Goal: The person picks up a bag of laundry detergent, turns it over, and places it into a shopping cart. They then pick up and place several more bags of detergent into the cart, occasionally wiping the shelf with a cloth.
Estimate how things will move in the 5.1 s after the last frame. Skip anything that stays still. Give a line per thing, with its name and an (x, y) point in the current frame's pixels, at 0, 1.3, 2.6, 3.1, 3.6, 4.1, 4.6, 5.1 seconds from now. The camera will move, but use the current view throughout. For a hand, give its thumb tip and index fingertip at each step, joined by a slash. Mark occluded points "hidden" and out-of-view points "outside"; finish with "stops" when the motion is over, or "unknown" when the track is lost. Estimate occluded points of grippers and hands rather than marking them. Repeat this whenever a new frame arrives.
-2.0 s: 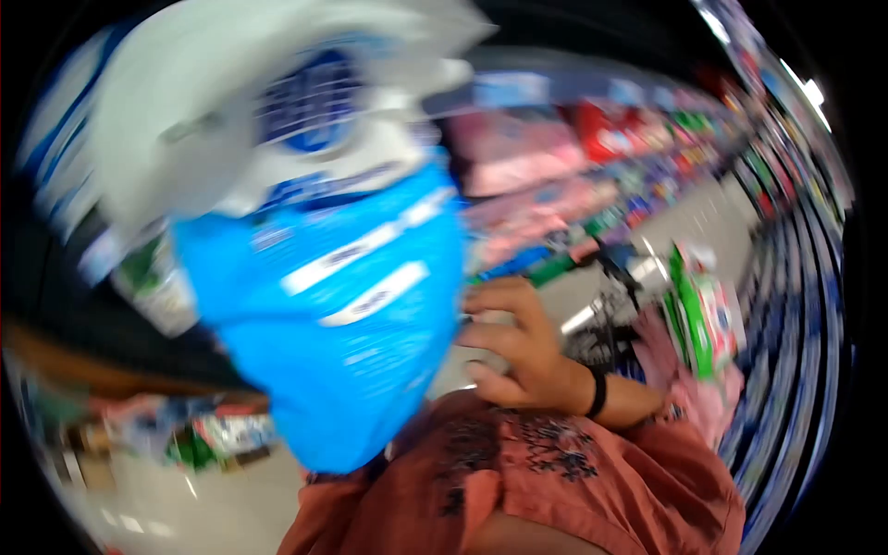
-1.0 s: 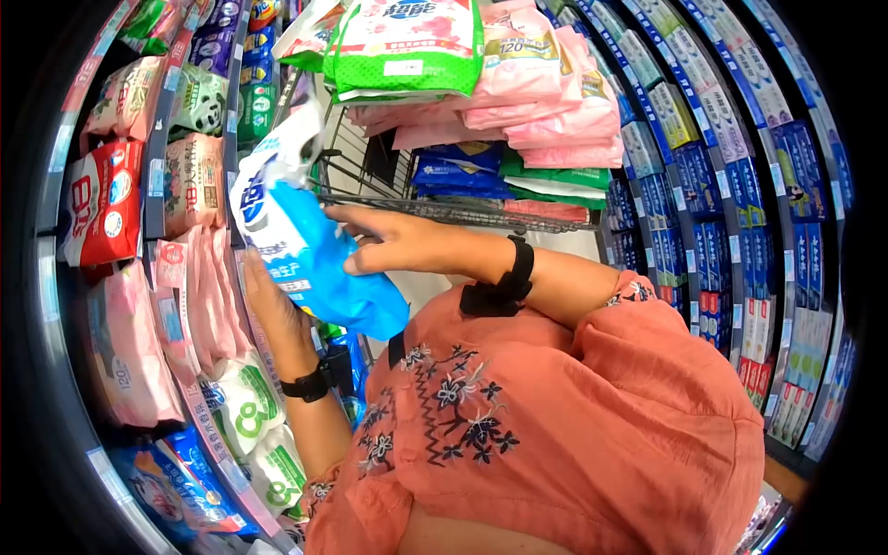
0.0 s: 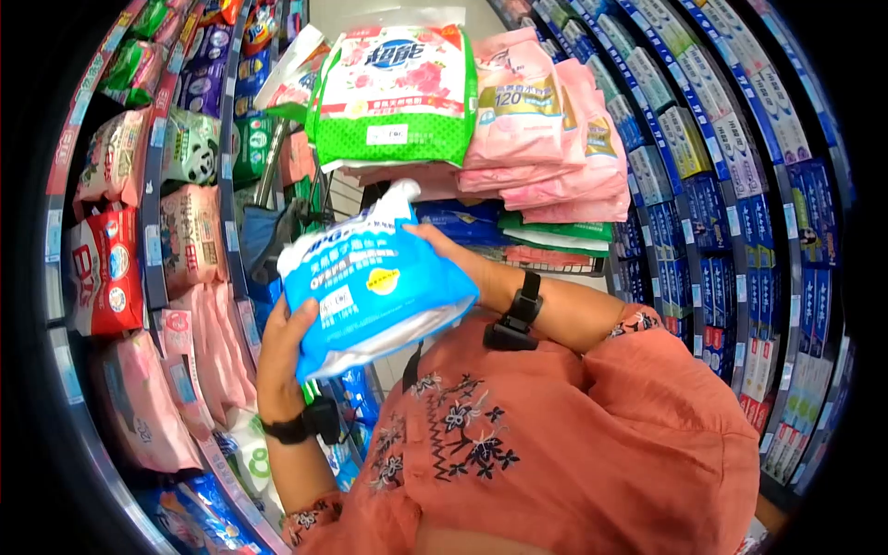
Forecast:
blue and white detergent bag: (368, 284) (354, 288) (415, 101) (414, 97) (413, 94) (386, 94) stops
left hand: (313, 302)/(318, 280) (317, 316)/(329, 303) (379, 120)/(391, 112) (407, 116)/(423, 110) (345, 217)/(360, 211) (211, 521)/(203, 501) outside outside
right hand: (404, 224)/(369, 254) (415, 247)/(397, 261) (509, 81)/(529, 57) (515, 78)/(521, 53) (510, 73)/(511, 36) (190, 434)/(169, 419) unknown

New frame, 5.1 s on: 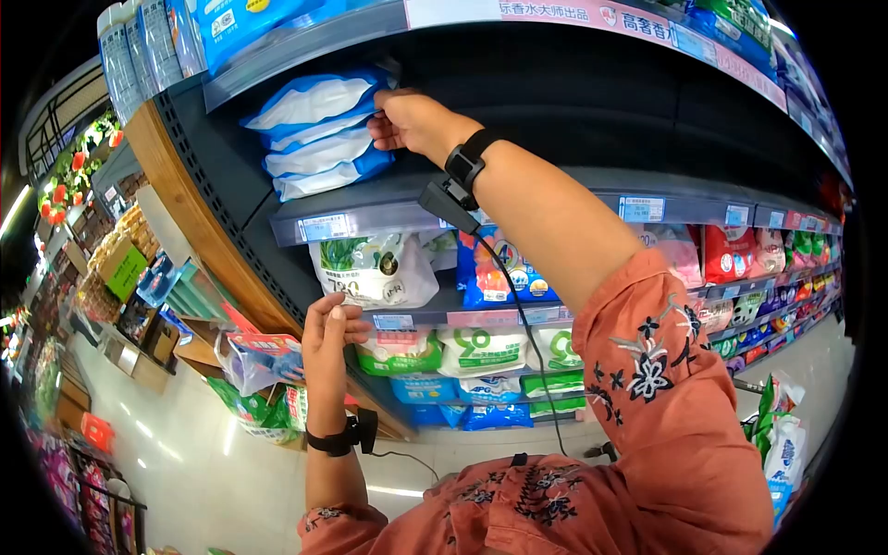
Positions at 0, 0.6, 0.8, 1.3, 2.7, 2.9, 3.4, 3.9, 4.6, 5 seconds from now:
pair of blue and white detergent bags: (316, 114) (369, 109) (372, 110) (396, 125) hidden hidden hidden hidden hidden hidden
blue and white detergent bag: (330, 172) (330, 172) (330, 172) (330, 172) (330, 172) (330, 172) (330, 172) (330, 172) (330, 172) (359, 144)
left hand: (334, 309)/(344, 297) (248, 151)/(295, 157) (261, 120)/(315, 131) (278, 128)/(324, 117) unknown
right hand: (371, 97)/(370, 109) (465, 79)/(450, 91) (474, 51)/(459, 77) (463, 78)/(445, 95) unknown

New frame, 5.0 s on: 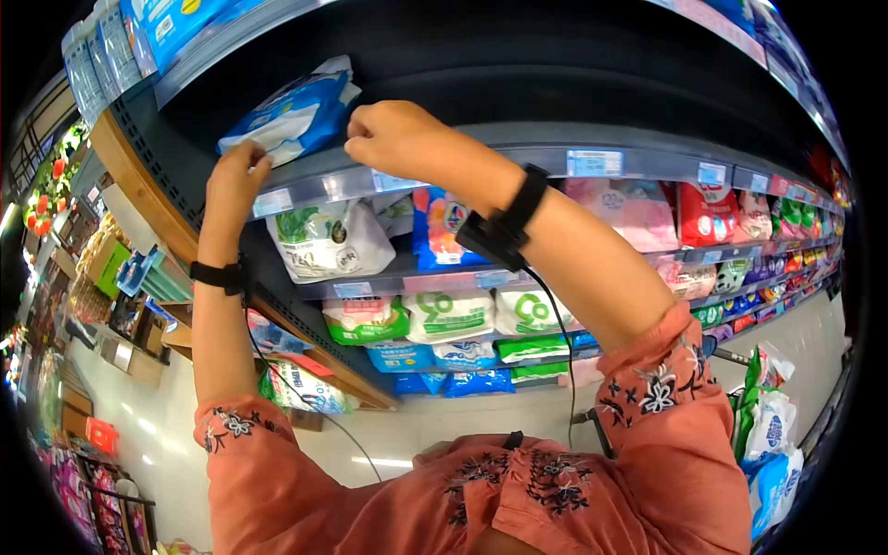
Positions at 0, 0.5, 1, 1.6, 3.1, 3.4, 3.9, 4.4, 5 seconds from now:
blue and white detergent bag: (294, 118) (273, 115) (280, 137) (320, 137) hidden hidden hidden hidden (781, 495)
left hand: (266, 158)/(260, 152) (304, 150)/(304, 139) (218, 113)/(219, 108) (250, 142)/(258, 109) (803, 433)/(802, 421) unknown
right hand: (356, 143)/(361, 134) (325, 133)/(322, 136) (358, 123)/(357, 120) (373, 87)/(373, 83) unknown

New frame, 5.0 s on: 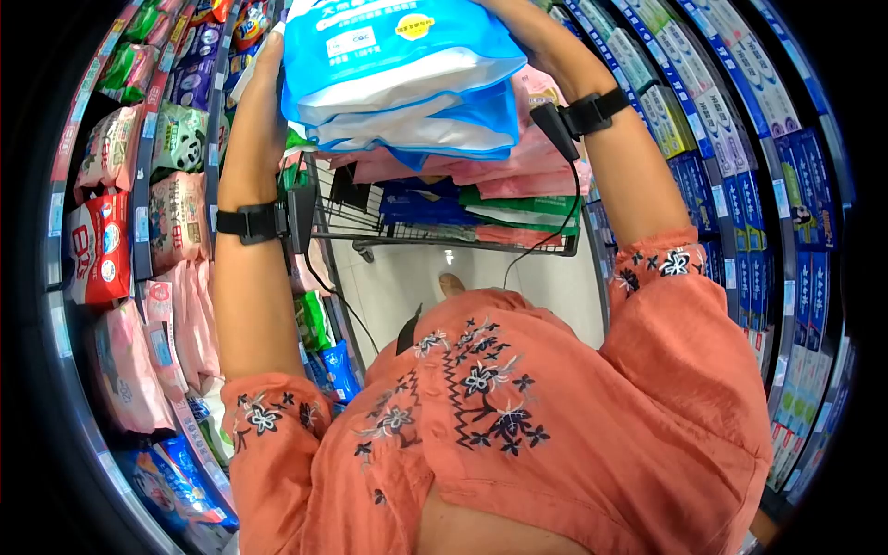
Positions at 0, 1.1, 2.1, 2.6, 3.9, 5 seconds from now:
blue and white detergent bag: (395, 42) (390, 20) stops
gray and blue cloth: hidden (214, 227) (179, 483) outside hidden (93, 486)
left hand: (277, 36)/(305, 36) (186, 241)/(181, 244) (139, 496)/(137, 478) outside (149, 552)/outside (82, 474)/(106, 496)
right hand: outside/(443, 4) (437, 245)/(428, 239) (426, 248)/(431, 235) (303, 364)/(299, 350) (316, 393)/(320, 377) (243, 345)/(248, 336)

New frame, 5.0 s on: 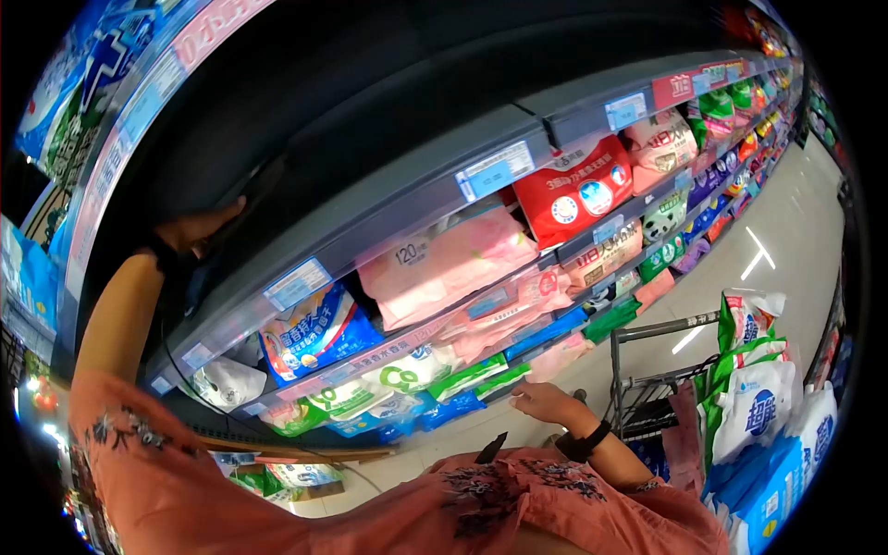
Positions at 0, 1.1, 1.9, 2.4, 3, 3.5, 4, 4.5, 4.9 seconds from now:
gray and blue cloth: (239, 208) (596, 73) (406, 147) (284, 222) (207, 300) (148, 323) (193, 265) (293, 172) (420, 93)
left hand: (249, 195)/(233, 224) (598, 67)/(554, 68) (225, 248)/(223, 263) (265, 229)/(260, 249) (166, 322)/(189, 319) (151, 314)/(152, 320) (166, 277)/(160, 268) (227, 215)/(221, 224) (445, 87)/(418, 111)
right hand: (511, 404)/(515, 393) (536, 417)/(535, 416) (514, 419)/(516, 419) (504, 425)/(502, 425) (462, 435)/(464, 427) (430, 458)/(434, 453) (416, 451)/(421, 449) (471, 438)/(470, 437) (545, 423)/(535, 422)

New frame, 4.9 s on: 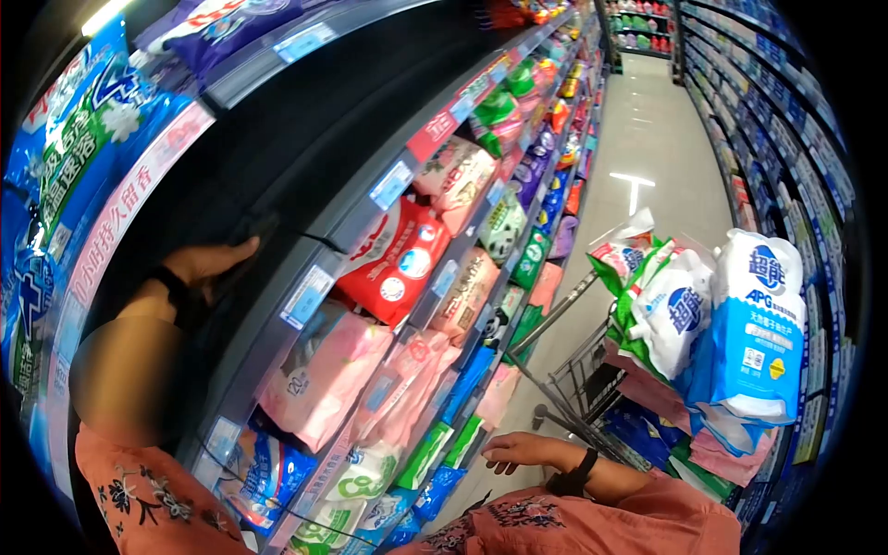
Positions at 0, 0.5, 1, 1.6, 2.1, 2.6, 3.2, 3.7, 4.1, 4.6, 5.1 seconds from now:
gray and blue cloth: (243, 257) (301, 213) outside hidden hidden (813, 340) (784, 266) (731, 221) (718, 154) (651, 55) (542, 9)
left hand: (255, 246)/(250, 270) (292, 177)/(308, 154) outside unknown
right hand: (486, 455)/(482, 459) (533, 516)/(528, 511) outside unknown

